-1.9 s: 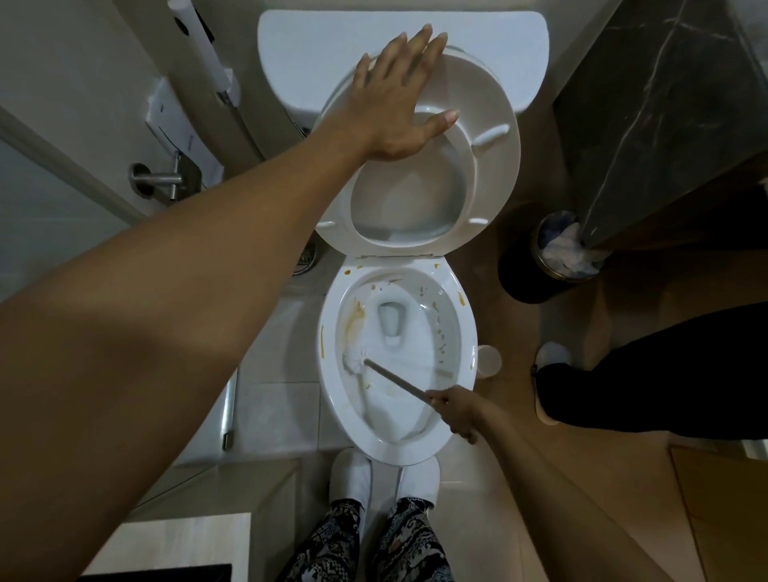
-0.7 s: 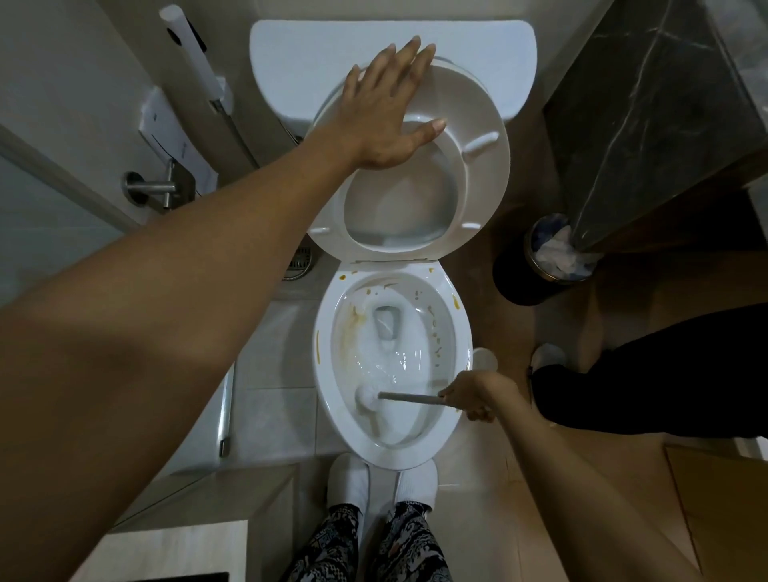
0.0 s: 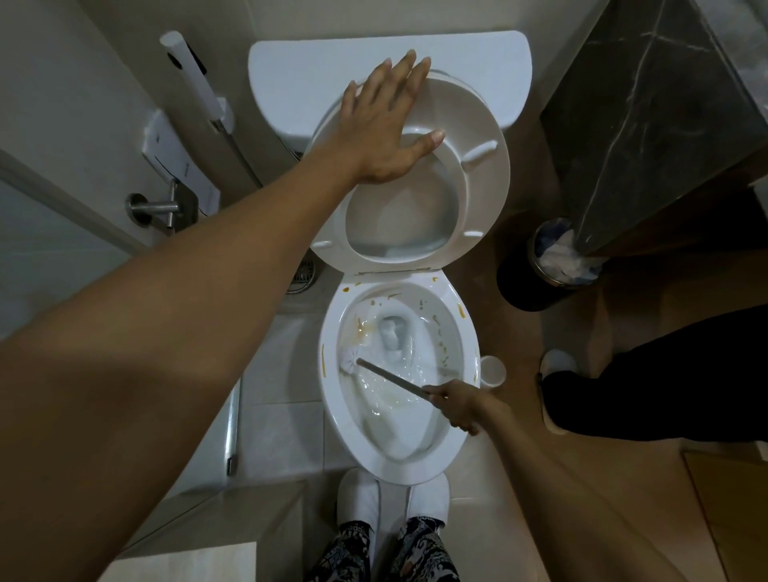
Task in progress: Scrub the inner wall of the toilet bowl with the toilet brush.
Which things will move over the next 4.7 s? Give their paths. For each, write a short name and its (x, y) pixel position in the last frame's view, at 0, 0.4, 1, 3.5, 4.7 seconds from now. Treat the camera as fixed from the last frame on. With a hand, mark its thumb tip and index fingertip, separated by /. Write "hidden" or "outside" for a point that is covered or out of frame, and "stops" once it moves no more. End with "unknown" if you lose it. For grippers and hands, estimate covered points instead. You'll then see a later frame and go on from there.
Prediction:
toilet brush with white bristles and metal handle: (396, 380) (420, 339) (424, 339) (426, 387) hidden
right hand: (438, 395)/(424, 386) (446, 369)/(441, 359) (446, 371)/(441, 359) (459, 403)/(458, 402) unknown

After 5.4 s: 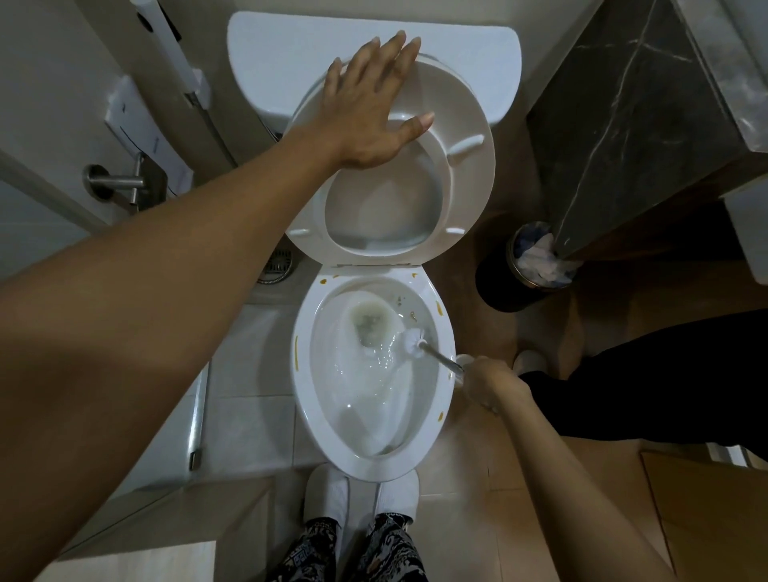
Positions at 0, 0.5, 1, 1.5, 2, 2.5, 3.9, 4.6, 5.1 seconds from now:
toilet brush with white bristles and metal handle: hidden (428, 360) (422, 363) (379, 353) (377, 345) (386, 356) (391, 377) (405, 395) (376, 354)

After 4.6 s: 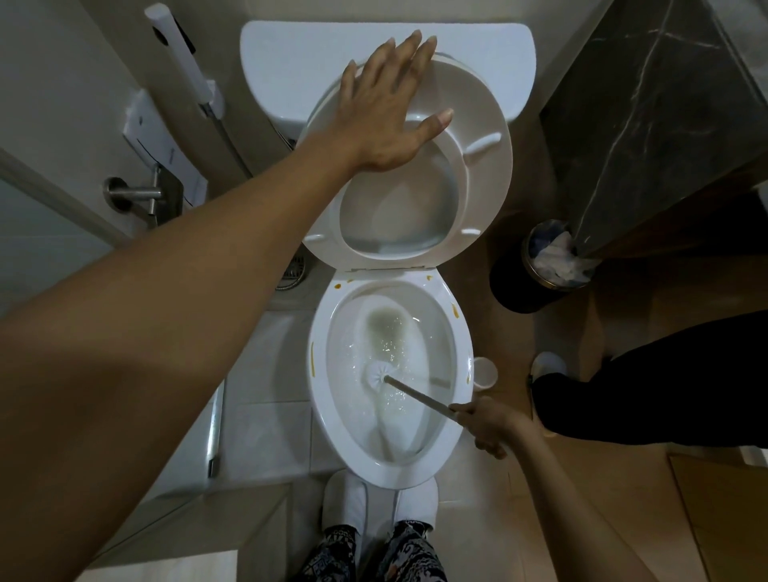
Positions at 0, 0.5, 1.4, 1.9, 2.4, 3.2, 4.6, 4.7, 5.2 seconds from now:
toilet brush with white bristles and metal handle: (425, 400) (394, 358) (400, 394) (394, 354) (423, 332) (415, 339) (429, 403) (426, 390) (452, 412)
right hand: (462, 413)/(450, 404) (420, 384)/(412, 374) (438, 401)/(427, 392) (427, 372)/(416, 362) (447, 354)/(438, 351) (432, 366)/(429, 362) (464, 394)/(470, 401) (461, 390)/(462, 392) (500, 390)/(510, 397)

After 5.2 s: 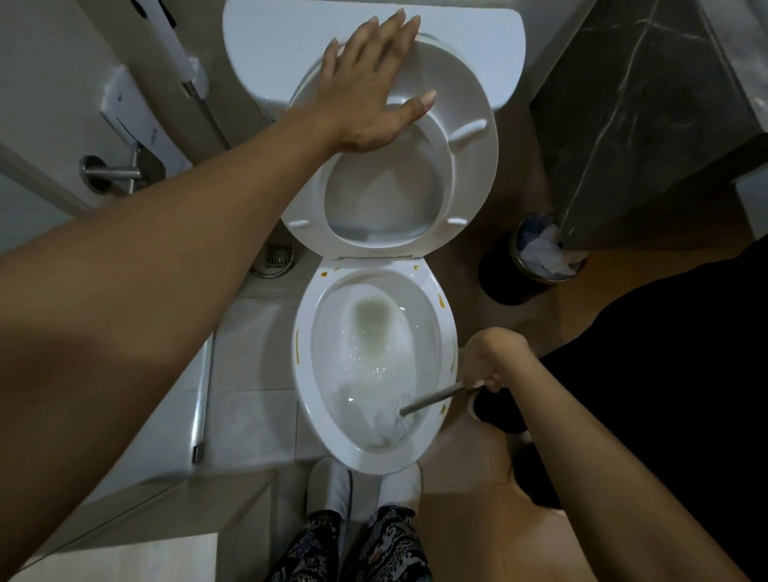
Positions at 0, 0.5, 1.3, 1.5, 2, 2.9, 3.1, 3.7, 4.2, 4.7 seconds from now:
toilet brush with white bristles and metal handle: (432, 398) (438, 359) (435, 364) (420, 334) (401, 333) (431, 353) (430, 367) (427, 352) (421, 342) (418, 326)
right hand: (480, 377)/(489, 384) (478, 368)/(484, 376) (462, 393)/(452, 397) (440, 357)/(433, 353) (418, 361)/(414, 354) (448, 383)/(441, 378) (462, 393)/(448, 395) (449, 379)/(443, 374) (444, 367)/(434, 362) (445, 353)/(437, 347)

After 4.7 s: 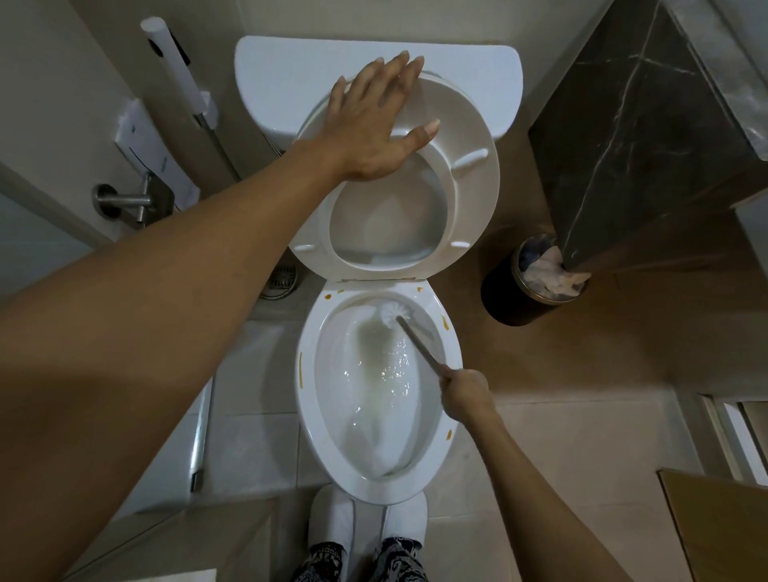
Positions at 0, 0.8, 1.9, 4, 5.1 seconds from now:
toilet brush with white bristles and metal handle: (422, 349) (379, 361) (379, 370) (440, 411) (403, 336)
right hand: (451, 378)/(442, 371) (407, 384)/(405, 381) (415, 386)/(406, 379) (485, 397)/(490, 409) (437, 358)/(429, 350)

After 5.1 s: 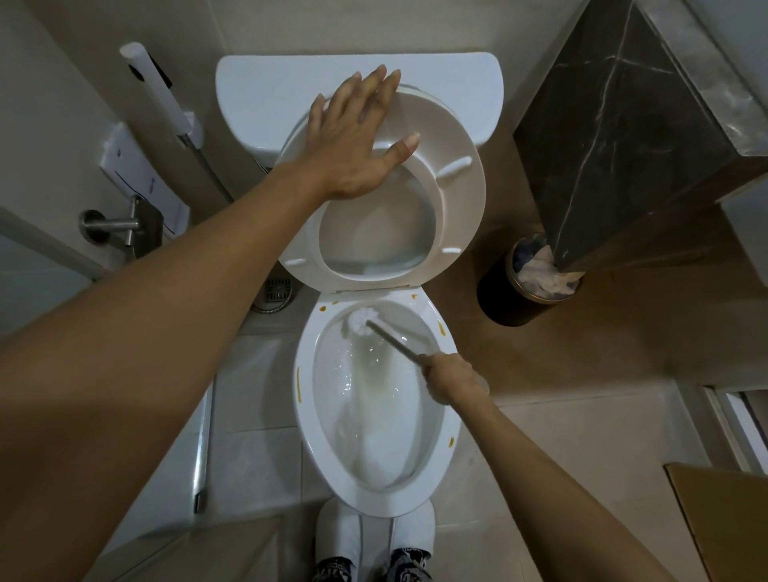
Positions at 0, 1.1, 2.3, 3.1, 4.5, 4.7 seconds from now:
toilet brush with white bristles and metal handle: (398, 346) (419, 401) (369, 368) (363, 352) stops
left hand: (409, 136)/(392, 70) (387, 139)/(356, 69) (235, 199)/(216, 164) (257, 188)/(251, 150) stops
right hand: (433, 367)/(426, 359) (443, 422)/(442, 415) (385, 384)/(390, 384) (378, 365)/(391, 348) (374, 368)/(387, 354) (376, 371)/(387, 356)

